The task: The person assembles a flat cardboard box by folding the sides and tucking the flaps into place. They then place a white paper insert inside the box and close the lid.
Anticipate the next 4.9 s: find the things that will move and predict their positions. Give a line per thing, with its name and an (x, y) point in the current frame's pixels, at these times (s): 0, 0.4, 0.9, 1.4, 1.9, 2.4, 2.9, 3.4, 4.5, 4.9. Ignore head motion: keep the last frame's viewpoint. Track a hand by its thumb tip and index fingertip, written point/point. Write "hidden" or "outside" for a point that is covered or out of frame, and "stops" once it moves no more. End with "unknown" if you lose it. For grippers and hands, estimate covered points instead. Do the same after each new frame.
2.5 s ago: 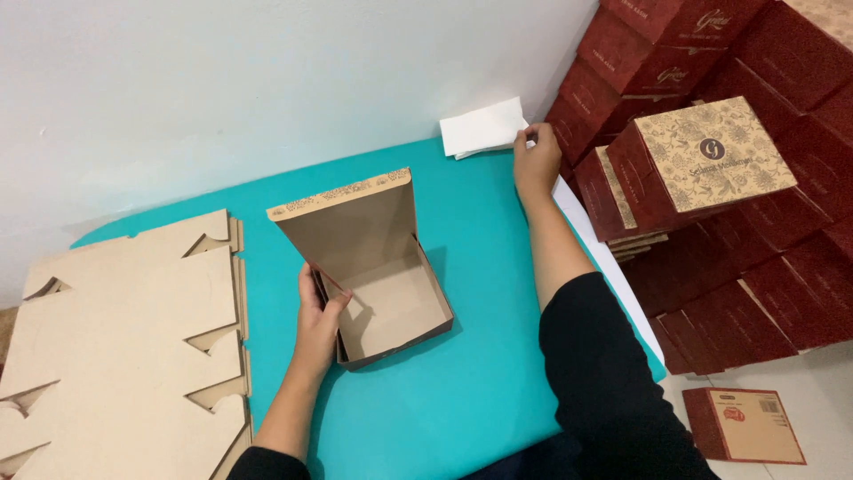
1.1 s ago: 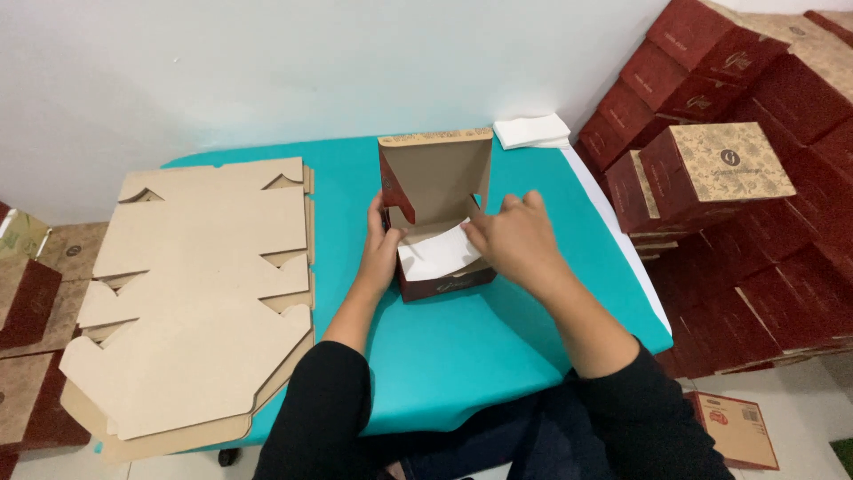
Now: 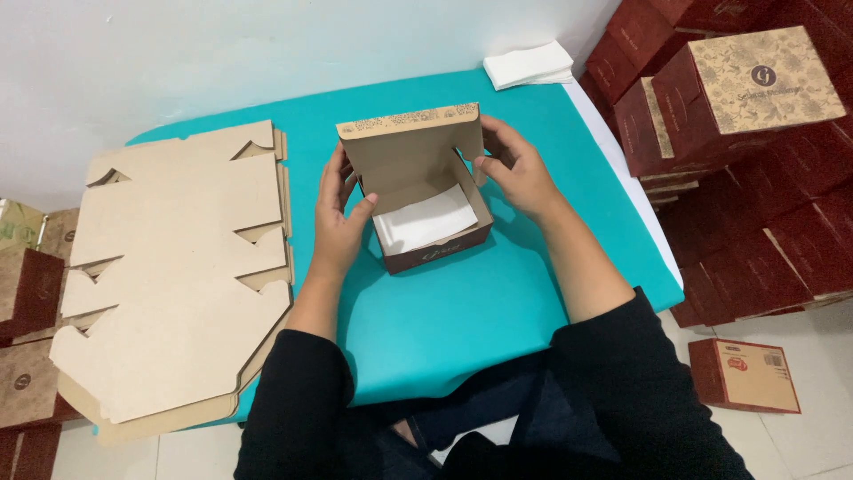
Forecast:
maroon cardboard box with patterned tan lid: (422, 200) (422, 200) (420, 200) (420, 202) (416, 196) (416, 187) stops
left hand: (376, 194)/(343, 140) (376, 192)/(343, 140) (375, 192)/(342, 138) (374, 193)/(345, 140) (370, 196)/(346, 140) (361, 187)/(348, 146) (363, 189)/(352, 146) (366, 190)/(359, 148) (359, 190)/(351, 141) (355, 203)/(360, 155)
right hand: (478, 158)/(470, 117) (475, 161)/(467, 117) (477, 160)/(469, 120) (481, 178)/(460, 130) (472, 177)/(457, 127) (463, 172)/(461, 122) (471, 171)/(464, 127) (468, 161)/(469, 129) (472, 181)/(457, 141) (479, 191)/(456, 152)

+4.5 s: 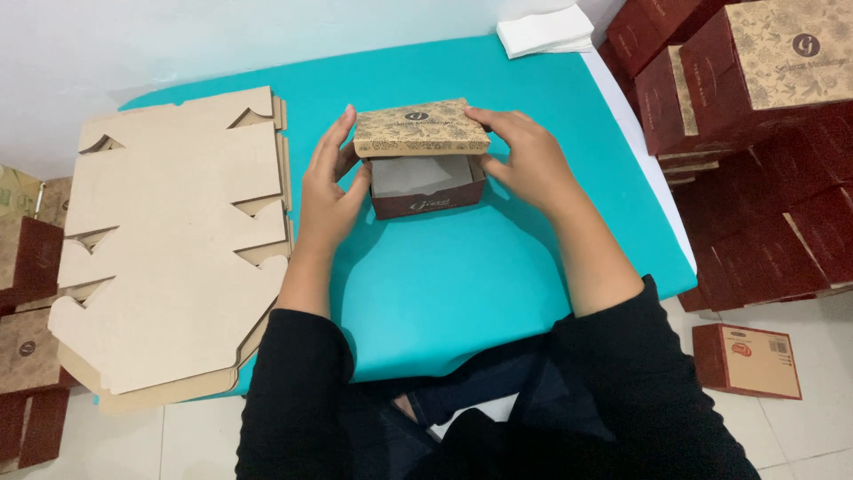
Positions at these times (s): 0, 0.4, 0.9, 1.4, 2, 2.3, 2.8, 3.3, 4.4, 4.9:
maroon cardboard box with patterned tan lid: (424, 160) (422, 159) (421, 158) (424, 157) (424, 156) (424, 156) (423, 156) (422, 155) (422, 157) (410, 149)
left hand: (363, 164)/(355, 110) (359, 177)/(365, 126) (356, 190)/(369, 136) (377, 189)/(376, 145) (388, 192)/(376, 148) (388, 191)/(378, 149) (386, 190)/(377, 150) (387, 191)/(377, 150) (386, 188)/(378, 154) (372, 178)/(348, 147)
right hand: (483, 157)/(468, 113) (489, 167)/(467, 125) (480, 172)/(460, 132) (475, 177)/(462, 142) (475, 172)/(465, 140) (478, 170)/(468, 148) (479, 169)/(469, 153) (485, 167)/(472, 159) (481, 168)/(472, 164) (477, 164)/(467, 129)

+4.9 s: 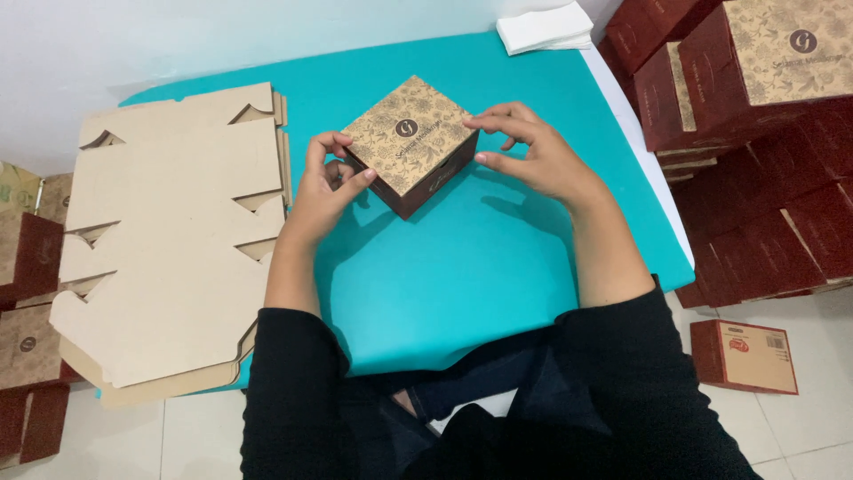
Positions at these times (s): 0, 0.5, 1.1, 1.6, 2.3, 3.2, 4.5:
maroon cardboard box with patterned tan lid: (411, 144) (425, 119) (420, 122) (421, 123) (410, 134) (409, 134) (438, 113)
left hand: (373, 173)/(349, 142) (403, 173)/(384, 152) (379, 156)/(373, 165) (385, 158)/(356, 137) (361, 136)/(348, 120) (391, 147)/(345, 117) (448, 183)/(353, 112)
right hand: (477, 159)/(468, 124) (468, 134)/(476, 96) (477, 127)/(475, 110) (469, 132)/(472, 104) (459, 130)/(460, 92) (451, 134)/(454, 97) (453, 144)/(492, 115)

